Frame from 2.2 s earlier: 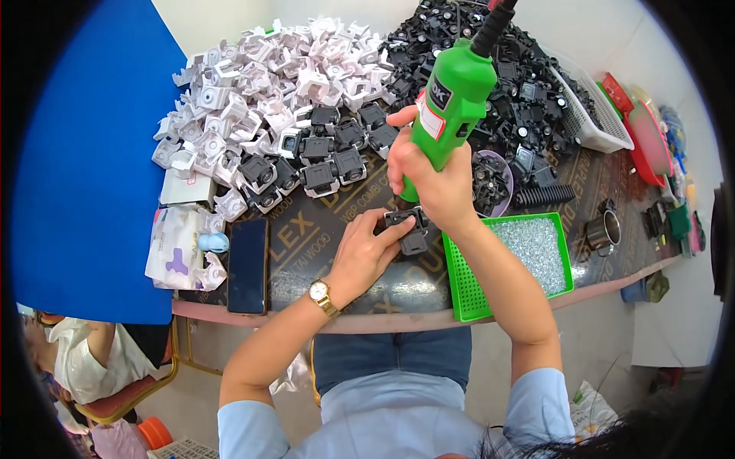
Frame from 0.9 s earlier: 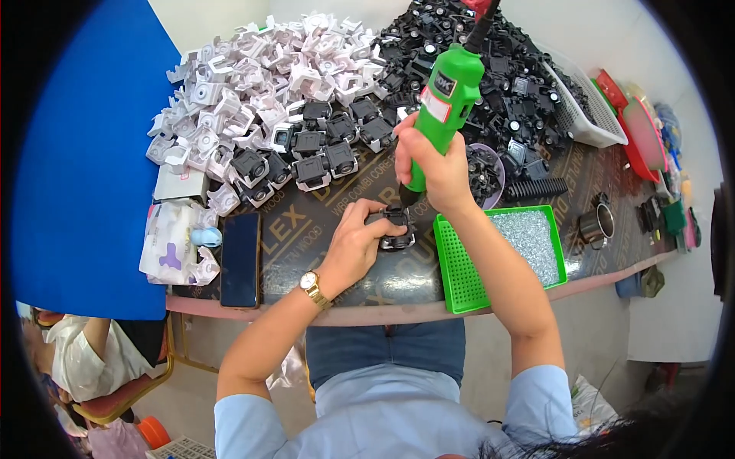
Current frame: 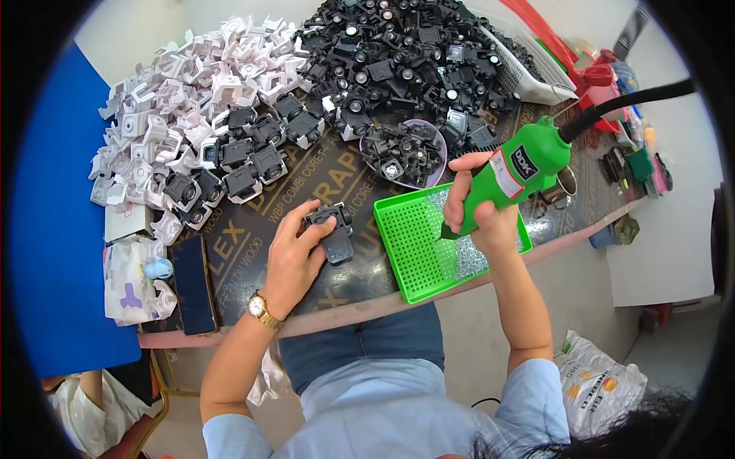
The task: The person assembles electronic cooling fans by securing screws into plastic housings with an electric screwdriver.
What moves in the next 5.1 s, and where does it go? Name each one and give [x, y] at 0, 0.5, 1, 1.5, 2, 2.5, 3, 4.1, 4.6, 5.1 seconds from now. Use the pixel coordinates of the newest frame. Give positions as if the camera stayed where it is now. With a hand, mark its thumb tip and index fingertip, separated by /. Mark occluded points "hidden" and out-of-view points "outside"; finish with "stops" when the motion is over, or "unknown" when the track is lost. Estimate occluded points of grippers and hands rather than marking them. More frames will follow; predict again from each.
green electric screwdriver: [511, 176] [514, 161] [388, 104] [332, 108] [328, 110] [512, 145] [527, 198] [445, 126] [367, 123] [371, 117]
left hand: [317, 243]/[330, 223] [326, 245]/[336, 218] [329, 248]/[340, 219] [330, 247]/[340, 218] [332, 249]/[340, 219] [334, 251]/[335, 219] [341, 250]/[338, 219] stops
right hand: [484, 211]/[456, 163] [477, 193]/[454, 147] [321, 151]/[324, 115] [284, 167]/[289, 137] [284, 162]/[290, 145] [480, 179]/[444, 126] [497, 230]/[475, 172] [399, 176]/[367, 112] [311, 178]/[315, 135] [311, 167]/[321, 147]

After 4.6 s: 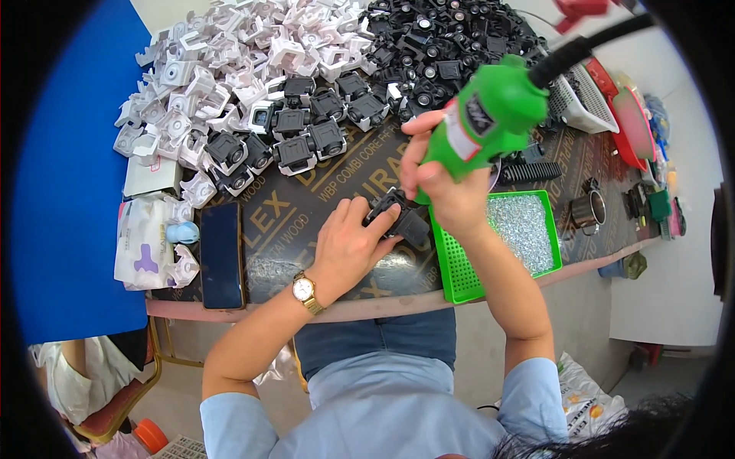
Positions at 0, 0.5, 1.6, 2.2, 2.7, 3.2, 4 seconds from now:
green electric screwdriver: [477, 126] [470, 119] [582, 221] [578, 226] [575, 203] [468, 164] [512, 166]
left hand: [391, 240]/[395, 211] [388, 245]/[394, 215] [384, 244]/[390, 212] [380, 244]/[388, 213] [390, 243]/[389, 215] [389, 245]/[386, 224] [391, 244]/[391, 218]
right hand: [420, 167]/[410, 122] [404, 154]/[408, 135] [562, 251]/[537, 190] [552, 259]/[533, 200] [551, 260]/[491, 140] [401, 225]/[392, 161] [458, 198]/[445, 142]

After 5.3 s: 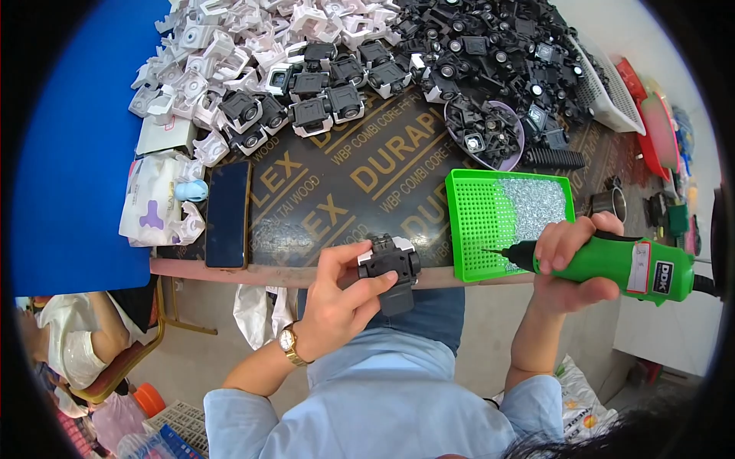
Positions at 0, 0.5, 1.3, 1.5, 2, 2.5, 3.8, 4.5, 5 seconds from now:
green electric screwdriver: [620, 265] [615, 262] [605, 233] [605, 234] [618, 248] [629, 276] [476, 67] [387, 70] [475, 73]
black and white fan housing: [389, 271] [265, 341] [261, 314] [270, 296] hidden hidden hidden hidden hidden
black and white fan housing: [310, 115] [310, 115] [310, 115] [310, 115] [310, 115] [308, 112] [397, 198] [394, 203] [400, 199]
left hand: [373, 289]/[391, 276] [250, 329]/[273, 306] [259, 303]/[256, 304] [267, 294]/[260, 297] [282, 329]/[282, 319] [314, 132]/[305, 107] [379, 213]/[403, 185] [377, 212]/[399, 190] [380, 212]/[407, 189]
right hand: [615, 313]/[600, 206] [600, 301]/[589, 209] [592, 261]/[573, 195] [588, 259]/[573, 197] [603, 278]/[590, 200] [613, 305]/[608, 226] [393, 105]/[394, 59] [337, 142]/[348, 107] [395, 109]/[418, 73]

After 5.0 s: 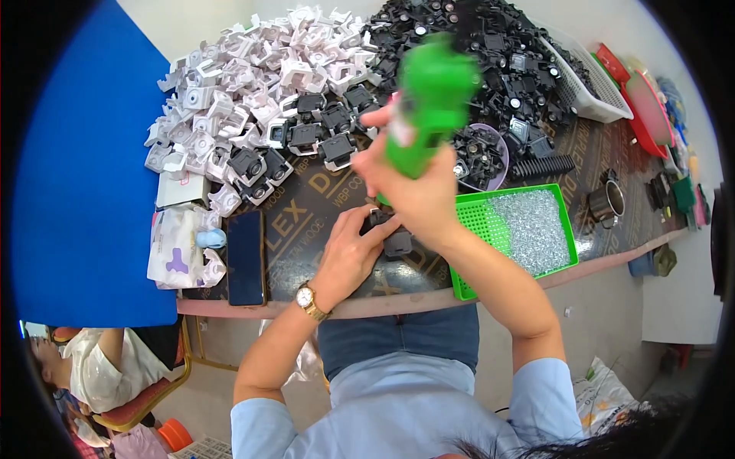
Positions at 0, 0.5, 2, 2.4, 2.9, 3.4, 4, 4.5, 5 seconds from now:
green electric screwdriver: [423, 115] [576, 204] [528, 128] [441, 119] [396, 114] [392, 118] [588, 235] [578, 235] [501, 133]
right hand: [357, 163]/[376, 124] [554, 232]/[531, 180] [494, 168]/[441, 109] [381, 175]/[371, 123] [346, 188]/[343, 151] [340, 183]/[352, 150] [562, 269]/[533, 201] [545, 273]/[524, 210] [446, 191]/[414, 120]

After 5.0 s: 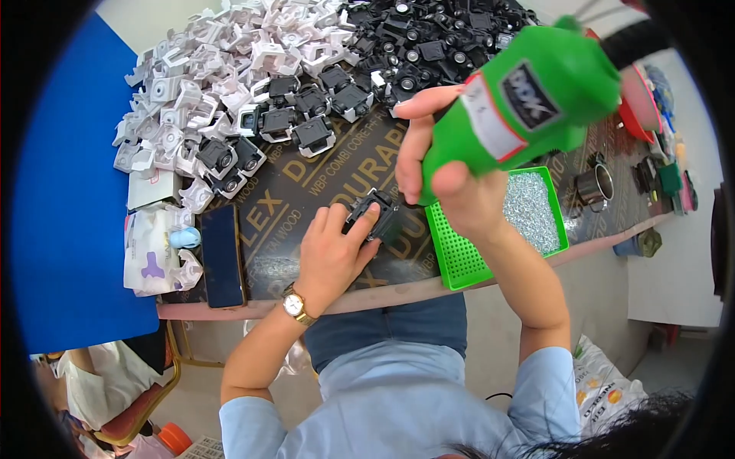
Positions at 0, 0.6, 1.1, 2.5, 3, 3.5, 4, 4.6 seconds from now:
green electric screwdriver: [511, 115] [432, 111] [407, 120] [584, 214] [580, 212] [445, 131] [387, 134] [307, 160]
black and white fan housing: [376, 216] [370, 220] [372, 222] [375, 217] [370, 216] [374, 222] [370, 226] [353, 229]
left hand: [368, 245]/[376, 209] [369, 244]/[375, 210] [366, 242]/[374, 214] [364, 241]/[372, 210] [364, 240]/[369, 209] [367, 235]/[371, 212] [366, 234]/[365, 210] [368, 239]/[360, 210]
right hand: [451, 181]/[405, 98] [351, 199]/[345, 125] [336, 197]/[345, 144] [536, 229]/[539, 185] [536, 227]/[540, 183] [357, 195]/[355, 118] [304, 216]/[316, 150] [292, 231]/[292, 182]

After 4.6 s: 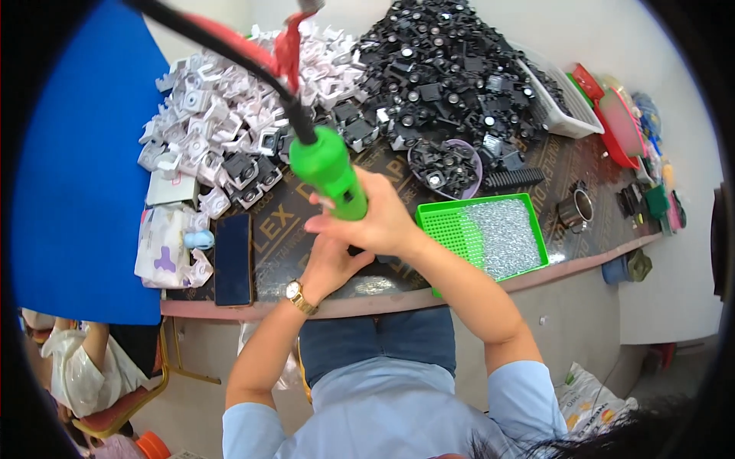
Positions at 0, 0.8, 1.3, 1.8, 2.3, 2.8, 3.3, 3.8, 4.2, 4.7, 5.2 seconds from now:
green electric screwdriver: [331, 176] [586, 214] [560, 237] [562, 248] [557, 250] [584, 251] [587, 205] [445, 78] [411, 89] [413, 93] [427, 94]
black and white fan housing: [357, 246] [306, 328] [267, 367] [267, 358] hidden hidden hidden hidden hidden hidden hidden
black and white fan housing: [327, 160] [327, 160] [327, 160] [327, 160] [327, 160] [327, 157] [336, 190] [370, 205] stops
left hand: [370, 255]/[365, 229] [290, 319]/[299, 313] [261, 361]/[258, 357] [261, 345]/[260, 346] [273, 346]/[265, 336] [325, 182]/[320, 155] [331, 208]/[327, 178] [353, 221]/[369, 197] [360, 219]/[374, 198] stops
right hand: [313, 232]/[316, 192] [568, 225]/[550, 194] [538, 259]/[522, 216] [541, 273]/[528, 224] [533, 271]/[527, 226] [572, 275]/[554, 223] [585, 232]/[551, 181] [416, 92]/[397, 76] [377, 105]/[370, 93] [378, 111]/[370, 95] [392, 112]/[382, 96]

